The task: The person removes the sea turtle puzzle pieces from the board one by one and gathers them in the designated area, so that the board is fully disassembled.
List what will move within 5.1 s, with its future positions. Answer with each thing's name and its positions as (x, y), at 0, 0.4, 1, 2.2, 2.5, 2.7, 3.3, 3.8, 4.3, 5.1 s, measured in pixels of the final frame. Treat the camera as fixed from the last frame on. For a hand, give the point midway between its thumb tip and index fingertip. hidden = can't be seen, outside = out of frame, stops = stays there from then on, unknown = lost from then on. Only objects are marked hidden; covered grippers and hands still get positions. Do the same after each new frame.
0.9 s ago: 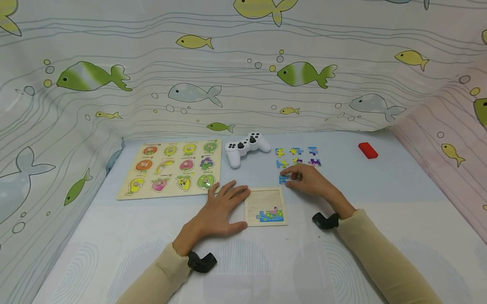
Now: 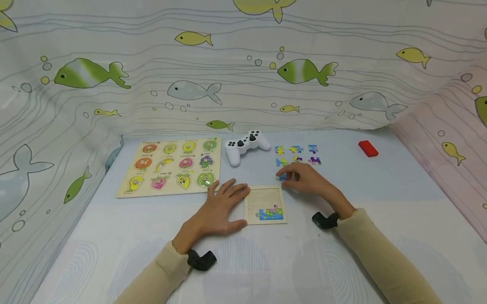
blue and green jigsaw piece: (264, 215) (264, 215) (264, 215) (265, 214) (265, 213) (266, 213) (265, 212) (264, 214) (271, 202) (288, 180)
right hand: (276, 182) (266, 201) (261, 210) (261, 211) (261, 211) (261, 211) (260, 211) (262, 212) (269, 199) (287, 179)

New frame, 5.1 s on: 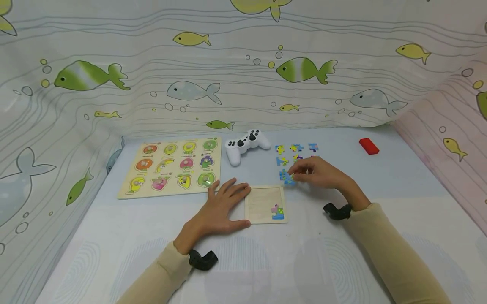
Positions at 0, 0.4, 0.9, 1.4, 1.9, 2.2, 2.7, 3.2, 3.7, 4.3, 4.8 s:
blue and green jigsaw piece: (288, 179) (297, 174) (301, 175) stops
right hand: (287, 178) (295, 172) (299, 174) (298, 177) (298, 177) (298, 176) (297, 175) (297, 175) (292, 176) (274, 202) (272, 210)

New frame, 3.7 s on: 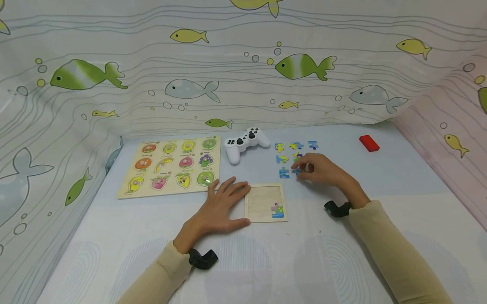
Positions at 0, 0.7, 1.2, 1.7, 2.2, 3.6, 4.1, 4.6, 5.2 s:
pink, green and blue jigsaw piece: (278, 210) (278, 210) (278, 210) (277, 211) (278, 211) (277, 211) (279, 204) (292, 184) (304, 172)
right hand: (292, 174) (274, 200) (272, 208) (272, 213) (273, 214) (271, 210) (276, 204) (288, 184) (301, 173)

